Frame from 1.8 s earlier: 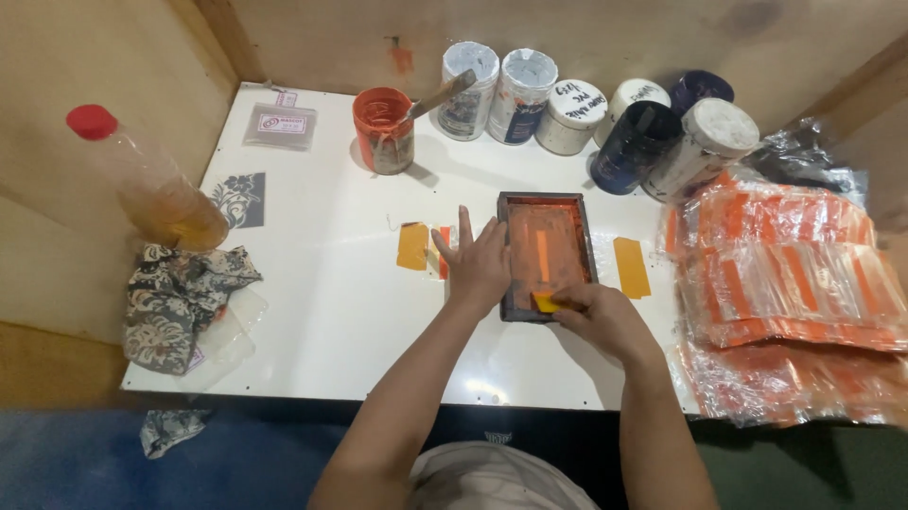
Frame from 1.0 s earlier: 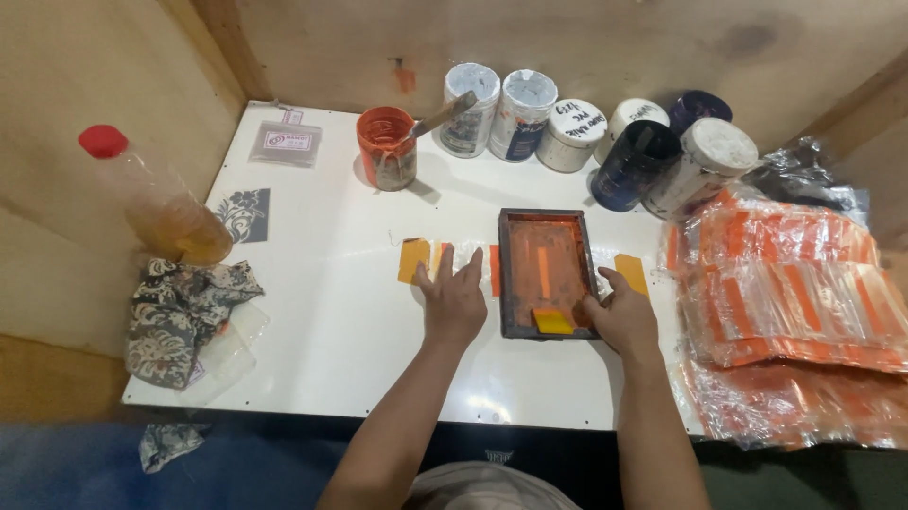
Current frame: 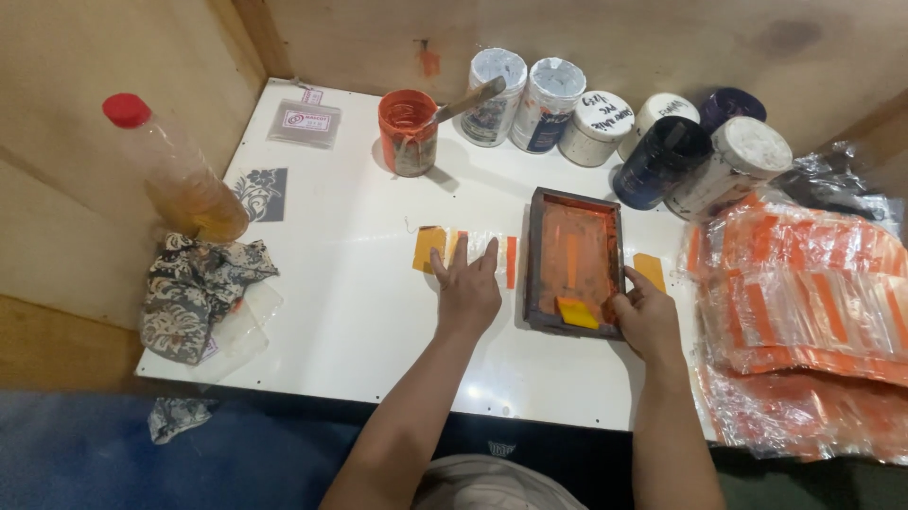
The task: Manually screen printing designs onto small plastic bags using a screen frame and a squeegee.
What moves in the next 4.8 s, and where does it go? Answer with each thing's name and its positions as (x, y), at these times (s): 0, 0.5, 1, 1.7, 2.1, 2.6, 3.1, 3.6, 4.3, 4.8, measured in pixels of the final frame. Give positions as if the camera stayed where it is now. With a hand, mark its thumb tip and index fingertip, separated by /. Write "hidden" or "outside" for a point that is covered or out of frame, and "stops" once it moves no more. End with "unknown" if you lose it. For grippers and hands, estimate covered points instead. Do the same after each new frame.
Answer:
yellow squeegee: (577, 313) (577, 313) (577, 313) (577, 313) (577, 313) (558, 313) (569, 272) (552, 296) (597, 306) (586, 254)
left hand: (481, 271)/(492, 248) (480, 271)/(493, 248) (482, 271)/(493, 249) (481, 271)/(494, 248) (484, 269)/(494, 249) (539, 294)/(526, 236) (529, 266)/(528, 240) (536, 265)/(533, 236) (528, 267)/(527, 240) (529, 267)/(526, 240)
right hand: (619, 300)/(624, 272) (611, 307)/(617, 279) (608, 306)/(613, 278) (606, 305)/(612, 278) (610, 293)/(636, 267) (559, 327)/(554, 311) (587, 275)/(575, 263) (549, 317)/(549, 302) (611, 306)/(594, 314) (590, 262)/(592, 250)

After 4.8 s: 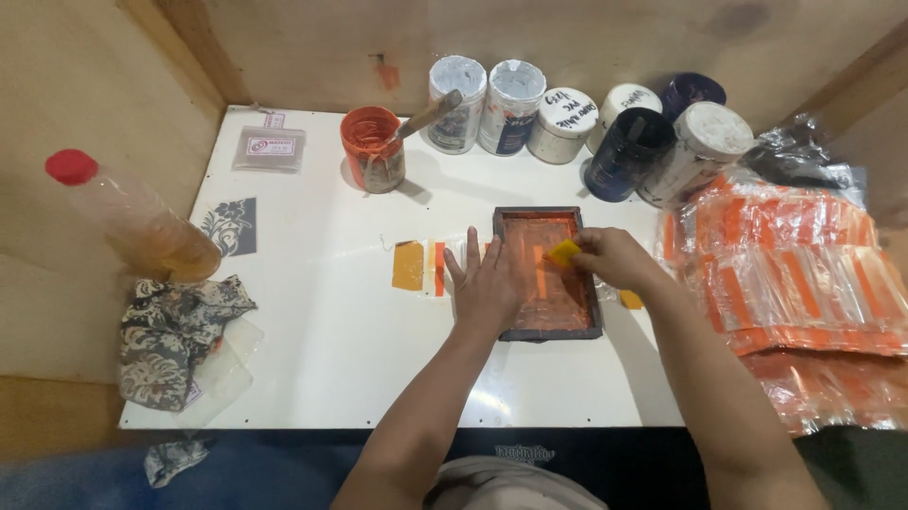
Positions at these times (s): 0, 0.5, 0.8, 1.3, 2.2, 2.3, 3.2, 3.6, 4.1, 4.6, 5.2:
yellow squeegee: (565, 255) (546, 299) (544, 241) (553, 291) (546, 285) (547, 306) (547, 229) (553, 292) (542, 231) (540, 269) (548, 293)
right hand: (570, 262)/(571, 250) (556, 316)/(547, 306) (552, 254)/(550, 236) (567, 297)/(566, 292) (550, 304)/(545, 292) (553, 330)/(550, 311) (555, 238)/(553, 228) (559, 309)/(556, 296) (548, 240)/(546, 232) (553, 279)/(545, 272) (553, 315)/(549, 309)

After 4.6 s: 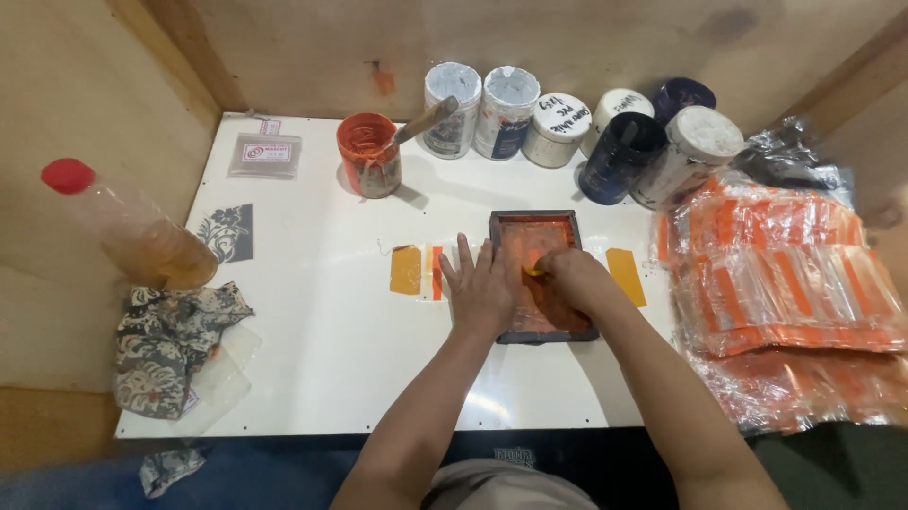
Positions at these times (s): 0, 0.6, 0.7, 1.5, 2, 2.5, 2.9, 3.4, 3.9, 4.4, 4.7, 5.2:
yellow squeegee: (535, 272) (543, 296) (551, 271) (537, 290) (533, 251) (541, 310) (540, 232) (538, 281) (537, 260) (543, 303) (535, 231) (537, 281)
right hand: (548, 282)/(540, 275) (549, 318)/(545, 312) (557, 282)/(554, 268) (548, 301)/(538, 291) (537, 267)/(535, 253) (547, 328)/(542, 319) (544, 244)/(539, 236) (552, 288)/(543, 282) (544, 272)/(541, 265) (551, 315)/(543, 309) (541, 238)/(536, 233) (539, 294)/(538, 285)

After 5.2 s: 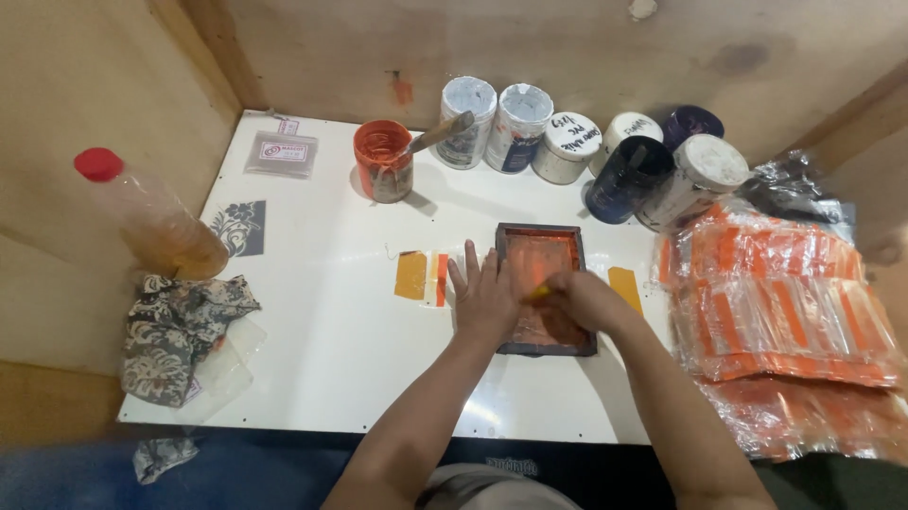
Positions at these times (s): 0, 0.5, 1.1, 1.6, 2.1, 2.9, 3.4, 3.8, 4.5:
yellow squeegee: (539, 293) (541, 296) (550, 337) (550, 337) (550, 337) (545, 336) (545, 254) (536, 313) (539, 328)
left hand: (507, 287)/(506, 263) (500, 289)/(505, 263) (473, 277)/(463, 254) (464, 291)/(461, 280) (469, 291)/(463, 280) (508, 285)/(510, 255) stops
right hand: (541, 306)/(540, 298) (543, 315)/(539, 304) (564, 352)/(568, 314) (616, 285)/(610, 288) (605, 288)/(603, 296) (558, 355)/(547, 332) (565, 256)/(555, 249) (548, 324)/(538, 315) (556, 343)/(549, 337)

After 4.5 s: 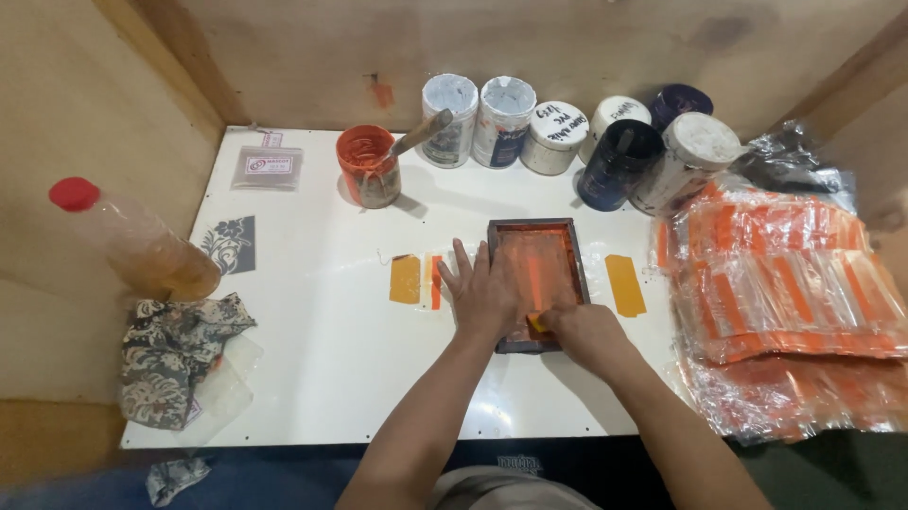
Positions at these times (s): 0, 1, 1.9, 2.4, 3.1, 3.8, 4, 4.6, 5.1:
yellow squeegee: (539, 323) (553, 324) (541, 250) (536, 294) (528, 273) (540, 252) (521, 240) (526, 311) (519, 231)
right hand: (557, 337)/(549, 332) (555, 320)/(549, 325) (557, 256)/(546, 241) (547, 305)/(541, 292) (538, 280)/(531, 280) (551, 260)/(544, 246) (532, 240)/(521, 235) (528, 322)/(532, 317) (526, 244)/(522, 234)

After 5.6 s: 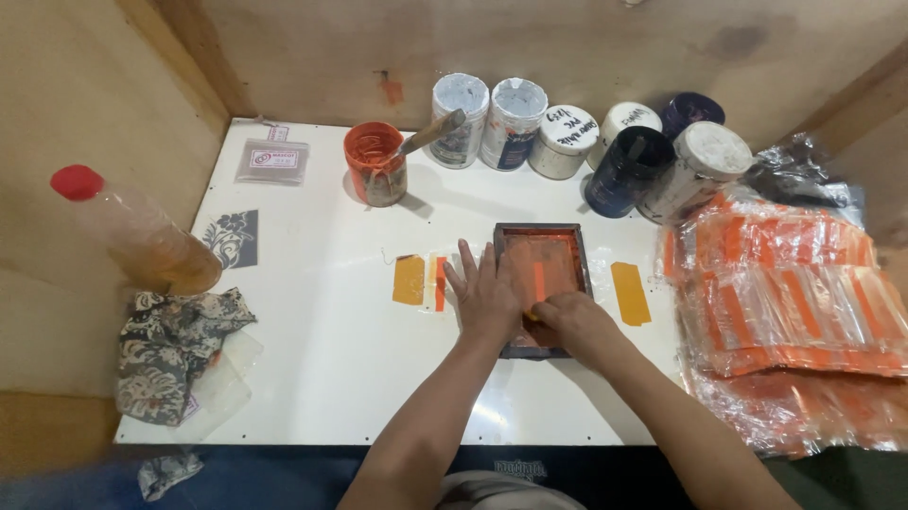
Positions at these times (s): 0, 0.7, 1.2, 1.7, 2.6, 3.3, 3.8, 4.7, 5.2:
yellow squeegee: (532, 313) (540, 257) (544, 305) (532, 258) (562, 313) (560, 261) (534, 292) (535, 305) (538, 248)
left hand: (503, 285)/(505, 256) (504, 283)/(504, 257) (498, 286)/(503, 257) (499, 284)/(504, 258) (503, 283)/(504, 255) (499, 253)/(503, 228) (507, 246)/(500, 227) stops
right hand: (534, 331)/(534, 319) (542, 269)/(548, 262) (557, 312)/(549, 306) (542, 266)/(536, 260) (572, 322)/(560, 313) (566, 269)/(561, 258) (537, 313)/(535, 299) (537, 320)/(534, 308) (545, 256)/(543, 246)

